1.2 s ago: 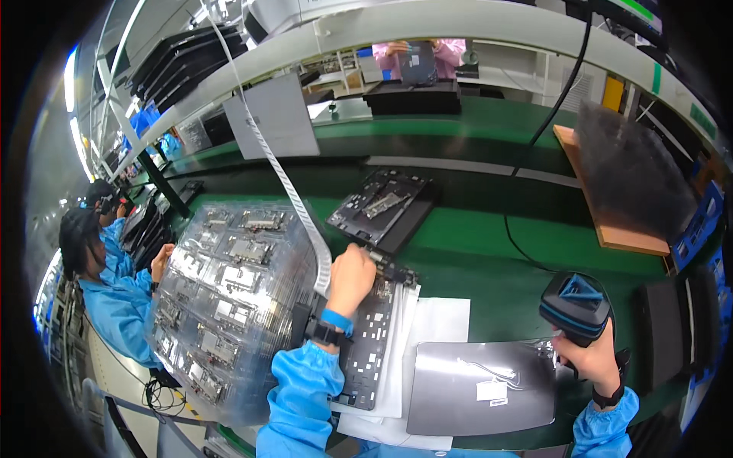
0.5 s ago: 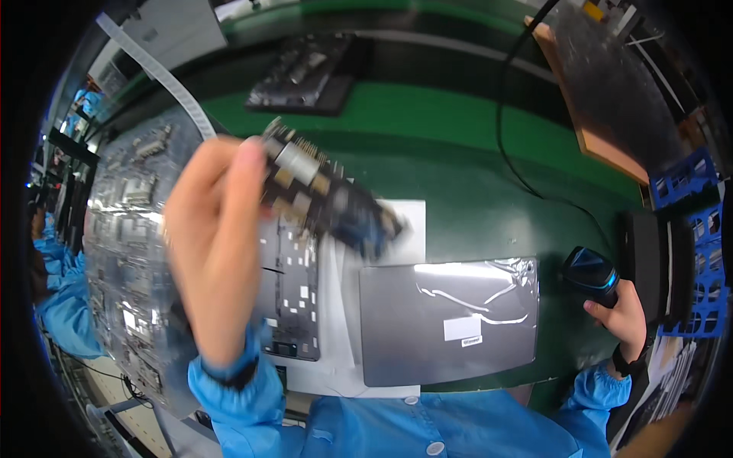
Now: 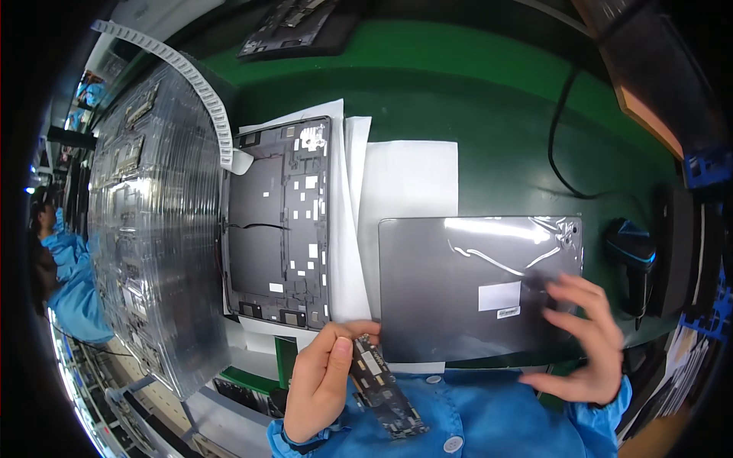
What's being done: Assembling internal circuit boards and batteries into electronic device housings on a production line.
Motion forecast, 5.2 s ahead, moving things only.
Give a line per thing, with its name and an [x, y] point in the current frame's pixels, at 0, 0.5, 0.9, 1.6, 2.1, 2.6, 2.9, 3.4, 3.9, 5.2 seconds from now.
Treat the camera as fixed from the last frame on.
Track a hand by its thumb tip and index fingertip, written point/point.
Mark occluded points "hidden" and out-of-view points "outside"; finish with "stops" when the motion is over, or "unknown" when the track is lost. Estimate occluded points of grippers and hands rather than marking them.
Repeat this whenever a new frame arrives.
narrow circuit board: [384, 389] [377, 409] [378, 376] [393, 389] [389, 344] [406, 354] [416, 365] [419, 360] stops
gray tablet back housing: [479, 291] [499, 270] [673, 262] [507, 297] [502, 299] stops
left hand: [343, 333]/[363, 349] [345, 352]/[359, 365] [348, 315]/[371, 336] [393, 408]/[413, 343] [371, 354]/[392, 299] [393, 356]/[408, 319] [391, 370]/[414, 335] [399, 363]/[420, 332] stops
right hand: [526, 379]/[550, 312] [482, 350]/[505, 297] [652, 328]/[670, 318] [539, 342]/[554, 354] [446, 325]/[453, 318] [466, 347]/[458, 336] [470, 353]/[470, 344] [460, 345]/[464, 340] stops

